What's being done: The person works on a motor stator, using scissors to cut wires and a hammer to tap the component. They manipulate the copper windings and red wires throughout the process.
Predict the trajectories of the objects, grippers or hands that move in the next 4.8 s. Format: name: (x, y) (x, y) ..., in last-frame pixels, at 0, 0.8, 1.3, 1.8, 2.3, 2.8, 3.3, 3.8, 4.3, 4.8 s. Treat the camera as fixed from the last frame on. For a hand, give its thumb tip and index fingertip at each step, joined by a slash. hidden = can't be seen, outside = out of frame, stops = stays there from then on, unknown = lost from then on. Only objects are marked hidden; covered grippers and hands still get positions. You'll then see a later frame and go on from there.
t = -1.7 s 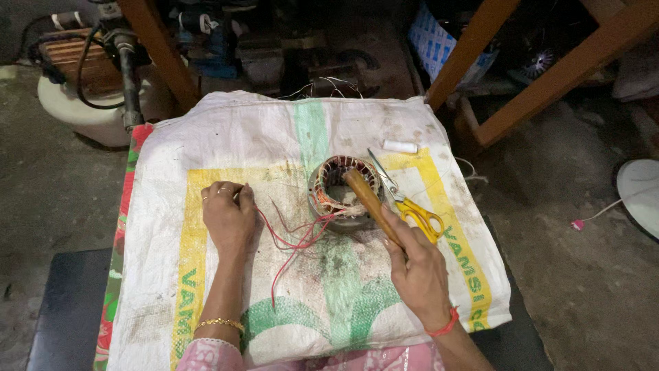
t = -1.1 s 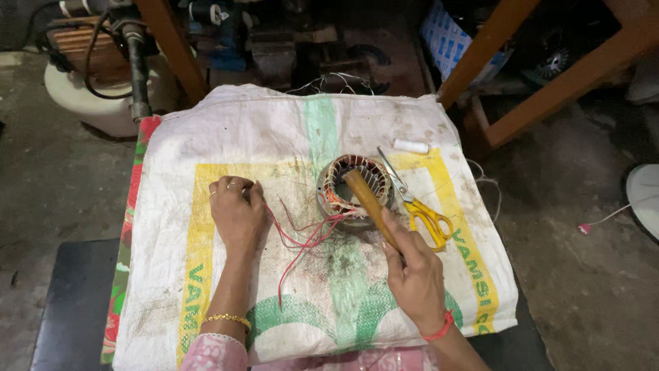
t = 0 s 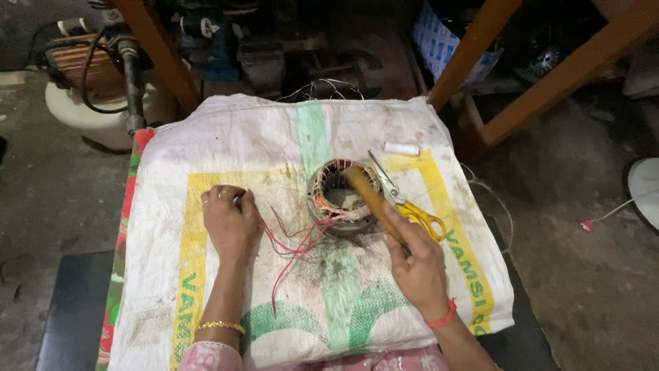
motor stator with copper windings and red wires: (344, 197) (344, 197) (344, 197) (350, 195) (344, 194) (333, 205) (324, 210) stops
hammer with wooden handle: (378, 210) (373, 220) (409, 204) (410, 205) (412, 205) (405, 207) (367, 207) (358, 207) (360, 203) (364, 202)
left hand: (246, 193)/(243, 194) (245, 194)/(240, 195) (314, 177)/(294, 163) (333, 183)/(328, 173) (329, 184)/(308, 120) (363, 213)/(327, 164) (314, 164)/(308, 168) (313, 167)/(309, 170) stops
right hand: (389, 232)/(392, 202) (378, 245)/(378, 216) (415, 211)/(413, 186) (419, 218)/(412, 191) (422, 221)/(414, 192) (412, 220)/(408, 191) (364, 230)/(374, 190) (358, 232)/(366, 194) (361, 228)/(368, 188) (364, 223)/(371, 186)

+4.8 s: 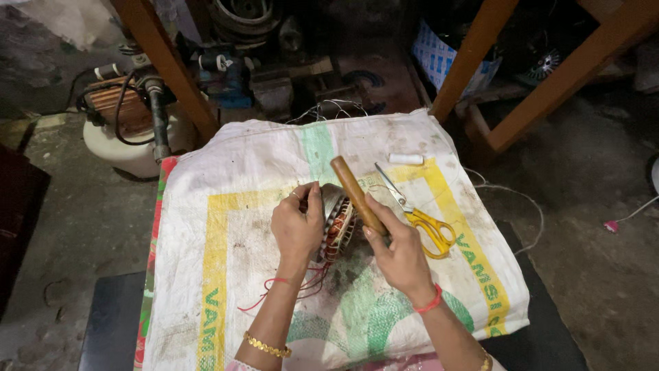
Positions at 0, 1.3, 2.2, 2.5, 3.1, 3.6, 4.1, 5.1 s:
motor stator with copper windings and red wires: (331, 221) (333, 213) (340, 198) (335, 203) (336, 201) (335, 203) (338, 204) (337, 208)
hammer with wooden handle: (366, 209) (385, 223) (390, 214) (380, 211) (376, 210) (380, 208) stops
left hand: (316, 185)/(315, 187) (317, 160)/(300, 163) (330, 185)/(338, 185) (332, 178)/(334, 197) (333, 175)/(337, 192) (330, 176)/(333, 174) (332, 182)/(336, 184) (331, 195)/(338, 206)
right hand: (367, 228)/(371, 194) (382, 232)/(388, 204) (387, 232)/(396, 202) (377, 232)/(388, 200) (370, 228)/(382, 199) (370, 225)/(380, 194) (378, 226)/(389, 197) (389, 218)/(382, 198)

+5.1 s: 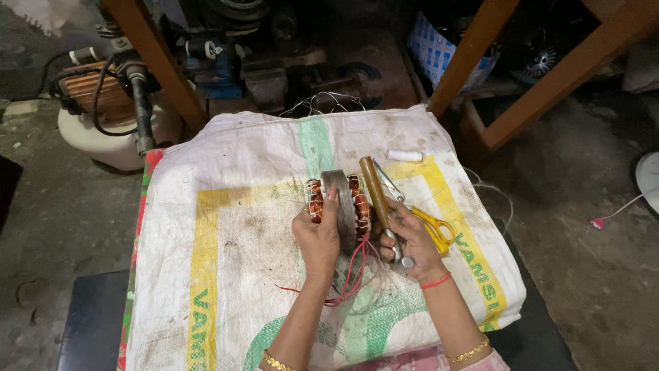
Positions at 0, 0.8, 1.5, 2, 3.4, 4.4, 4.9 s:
motor stator with copper windings and red wires: (338, 209) (338, 206) (335, 203) (336, 203) (337, 205) (324, 198) (329, 194)
hammer with wooden handle: (383, 210) (386, 210) (370, 213) (384, 207) (373, 204) (361, 220) (384, 200)
left hand: (332, 194)/(337, 206) (331, 194)/(336, 194) (328, 178)/(324, 213) (329, 178)/(324, 216) (328, 193)/(332, 188) (302, 174)/(308, 168) (322, 158)/(327, 179)
right hand: (390, 219)/(382, 198) (389, 220)/(386, 197) (379, 241)/(381, 201) (380, 231)/(392, 198) (376, 228)/(381, 191) (367, 237)/(375, 206) (384, 211)/(388, 188)

